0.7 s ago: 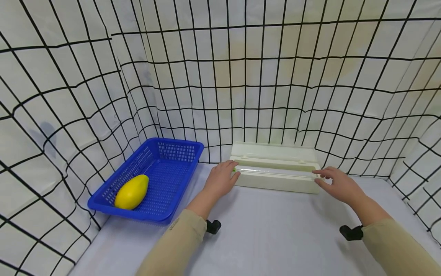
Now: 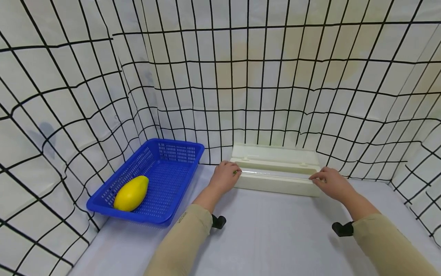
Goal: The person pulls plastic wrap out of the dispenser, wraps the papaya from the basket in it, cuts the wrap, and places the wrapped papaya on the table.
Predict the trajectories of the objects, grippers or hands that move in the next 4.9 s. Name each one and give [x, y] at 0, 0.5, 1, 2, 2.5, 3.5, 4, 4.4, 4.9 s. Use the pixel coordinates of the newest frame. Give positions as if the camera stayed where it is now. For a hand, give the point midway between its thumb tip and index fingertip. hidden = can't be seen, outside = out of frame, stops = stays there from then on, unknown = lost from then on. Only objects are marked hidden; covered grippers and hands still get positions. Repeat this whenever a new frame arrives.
clear plastic wrap sheet: [276, 175] [277, 175] [277, 175] [278, 172] [278, 170] [279, 165] [280, 163] [280, 160] [281, 159]
left hand: [233, 171] [233, 170] [232, 170] [233, 162] [232, 159] [232, 153] [232, 149] [232, 145] [232, 141]
right hand: [302, 180] [302, 179] [303, 179] [308, 170] [309, 167] [312, 159] [315, 154] [317, 150] [320, 145]

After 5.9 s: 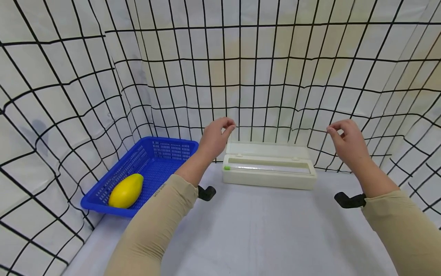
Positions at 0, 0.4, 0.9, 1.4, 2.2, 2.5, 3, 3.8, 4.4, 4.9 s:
clear plastic wrap sheet: [276, 149] [276, 147] [277, 145] [280, 155] [277, 197] [274, 209] [271, 211] stops
left hand: [227, 126] [227, 123] [226, 121] [227, 141] [220, 217] [220, 235] [220, 243] [218, 246] [206, 227] [167, 179]
right hand: [319, 129] [322, 125] [326, 122] [335, 139] [330, 217] [318, 239] [308, 252] [308, 254] [305, 217] [301, 182]

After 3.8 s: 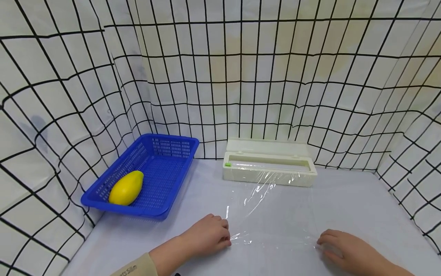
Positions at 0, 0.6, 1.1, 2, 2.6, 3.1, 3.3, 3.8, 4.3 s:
yellow papaya: [127, 189] [127, 189] [127, 189] [127, 190] [131, 188] [132, 189] [132, 188] [137, 179] [161, 156]
left hand: [220, 242] [208, 224] [169, 176] [131, 175] [128, 181] [129, 182] [129, 183] [136, 174] [156, 152]
right hand: [309, 250] [306, 213] [302, 179] [299, 169] stops

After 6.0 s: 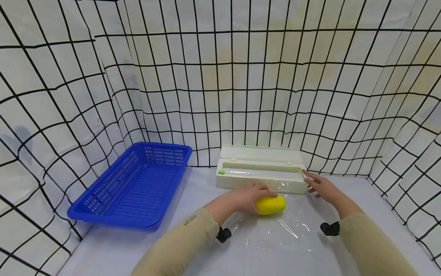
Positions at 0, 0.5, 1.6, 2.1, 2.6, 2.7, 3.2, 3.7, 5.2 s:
clear plastic wrap sheet: [266, 215] [266, 215] [266, 215] [266, 215] [264, 214] [264, 214] [265, 214] [265, 208] [265, 197]
left hand: [260, 202] [258, 201] [242, 211] [211, 241] [208, 242] [208, 242] [210, 237] [209, 222] [217, 194]
right hand: [293, 175] [295, 174] [295, 200] [297, 246] [300, 252] [300, 251] [300, 246] [301, 228] [293, 198]

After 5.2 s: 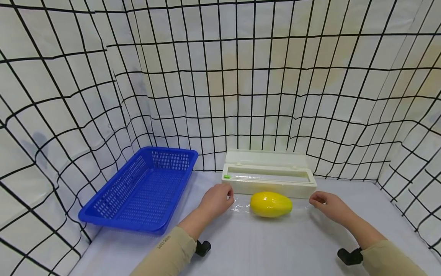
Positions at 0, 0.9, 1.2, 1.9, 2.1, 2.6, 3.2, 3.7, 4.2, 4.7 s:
left hand: [223, 197] [250, 208] [251, 204] [251, 201] [250, 201] [249, 200] [253, 199] [251, 198] [252, 203] [255, 199]
right hand: [300, 202] [298, 204] [298, 203] [282, 193] [272, 201] [264, 203] [264, 201] [262, 202] [263, 201] [265, 198]

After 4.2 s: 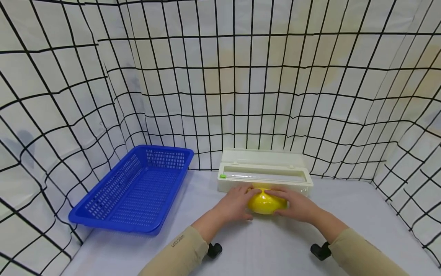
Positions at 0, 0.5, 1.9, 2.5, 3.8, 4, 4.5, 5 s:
yellow papaya: [266, 201] [269, 201] [267, 191] [269, 188] [266, 182] stops
clear plastic wrap sheet: [266, 197] [269, 198] [267, 189] [269, 187] [266, 182] stops
left hand: [248, 203] [251, 199] [252, 188] [255, 188] [252, 181] [252, 180] [253, 178] [246, 177]
right hand: [260, 202] [261, 198] [262, 192] [263, 188] [262, 185] [262, 184] [261, 183] [261, 181]

